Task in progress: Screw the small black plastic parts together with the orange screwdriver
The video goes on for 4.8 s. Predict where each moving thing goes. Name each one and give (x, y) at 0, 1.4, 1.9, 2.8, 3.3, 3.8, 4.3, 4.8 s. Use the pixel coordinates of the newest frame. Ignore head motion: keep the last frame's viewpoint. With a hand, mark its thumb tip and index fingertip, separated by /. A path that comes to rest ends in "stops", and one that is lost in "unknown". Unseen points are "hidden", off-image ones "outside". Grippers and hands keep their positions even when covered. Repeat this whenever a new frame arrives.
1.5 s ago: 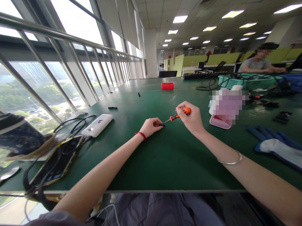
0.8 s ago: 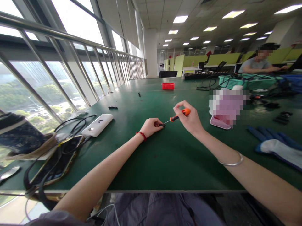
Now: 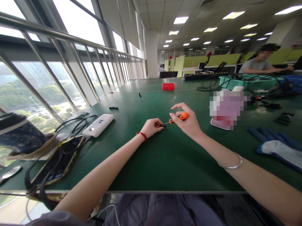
orange and black screwdriver: (176, 120) (176, 119) (179, 118) (180, 116) (178, 115) (170, 106) stops
right hand: (171, 116)/(173, 111) (171, 115)/(174, 111) (176, 113)/(178, 119) (179, 111)/(180, 117) (176, 111)/(180, 108) (168, 99)/(170, 98) (169, 95)/(169, 98) (168, 95)/(170, 99)

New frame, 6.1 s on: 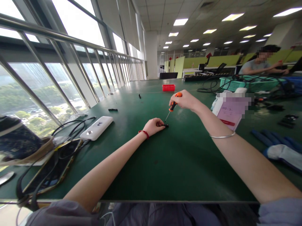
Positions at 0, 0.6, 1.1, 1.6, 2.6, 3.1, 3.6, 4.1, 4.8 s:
orange and black screwdriver: (172, 108) (170, 119) (169, 120) (169, 122) (169, 123) (179, 113) (183, 115) stops
right hand: (172, 100)/(171, 105) (169, 124)/(168, 122) (170, 126)/(168, 124) (170, 127)/(168, 125) (170, 129)/(169, 127) (180, 110)/(179, 112) (185, 107)/(185, 113) stops

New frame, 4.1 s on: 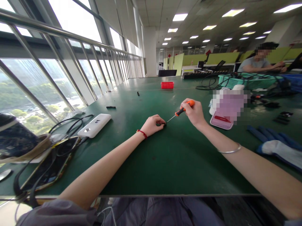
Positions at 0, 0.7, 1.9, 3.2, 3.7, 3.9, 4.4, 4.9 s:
orange and black screwdriver: (180, 112) (180, 112) (178, 112) (171, 109) (170, 116) (169, 118) (175, 114) (173, 117)
small black plastic part: (162, 124) (161, 124) (162, 124) (161, 124) (163, 121) (164, 121) (164, 124) (138, 114)
left hand: (163, 125)/(165, 124) (163, 125)/(165, 125) (163, 125)/(165, 123) (163, 124)/(165, 121) (162, 122)/(164, 119) (164, 122)/(165, 119) (165, 127)/(165, 127) (140, 116)/(140, 115)
right hand: (182, 104)/(182, 109) (181, 104)/(182, 110) (177, 107)/(180, 101) (171, 108)/(172, 106) (169, 123)/(168, 120) (167, 123)/(167, 122) (177, 118)/(174, 117) (175, 122)/(172, 120)

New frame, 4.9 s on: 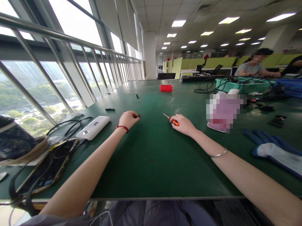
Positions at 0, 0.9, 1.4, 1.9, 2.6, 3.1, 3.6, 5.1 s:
orange and black screwdriver: (171, 120) (171, 121) (171, 121) (171, 118) (175, 117) (174, 117) (174, 116) (168, 111)
small black plastic part: (137, 116) hidden hidden hidden (157, 129) stops
right hand: (173, 125)/(170, 123) (173, 125)/(170, 124) (173, 125)/(170, 125) (172, 123)/(170, 121) (174, 107)/(177, 113) (172, 109)/(176, 115) (173, 108)/(176, 115) (165, 104)/(166, 104)

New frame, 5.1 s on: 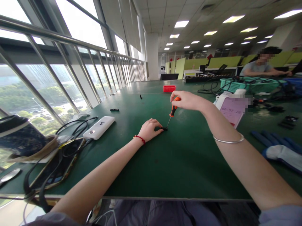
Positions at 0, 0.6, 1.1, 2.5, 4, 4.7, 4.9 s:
orange and black screwdriver: (173, 111) (173, 113) (173, 112) (172, 111) (171, 113) (167, 112) (166, 113)
right hand: (171, 104)/(172, 105) (168, 102)/(172, 107) (170, 103)/(171, 104) (169, 104)/(170, 105) (166, 105)/(170, 108) (164, 105)/(166, 107) (164, 105)/(166, 108)

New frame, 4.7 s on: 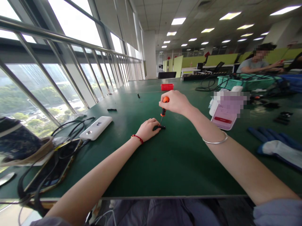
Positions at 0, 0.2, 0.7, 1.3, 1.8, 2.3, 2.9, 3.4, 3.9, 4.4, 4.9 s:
right hand: (161, 103)/(163, 106) (161, 104)/(163, 106) (162, 104)/(163, 105) (157, 105)/(159, 103) (156, 103)/(161, 105) (157, 105)/(159, 103) (157, 103)/(161, 104) (154, 107)/(158, 101) (152, 104)/(159, 106) (156, 106)/(158, 102) (155, 105)/(158, 103)

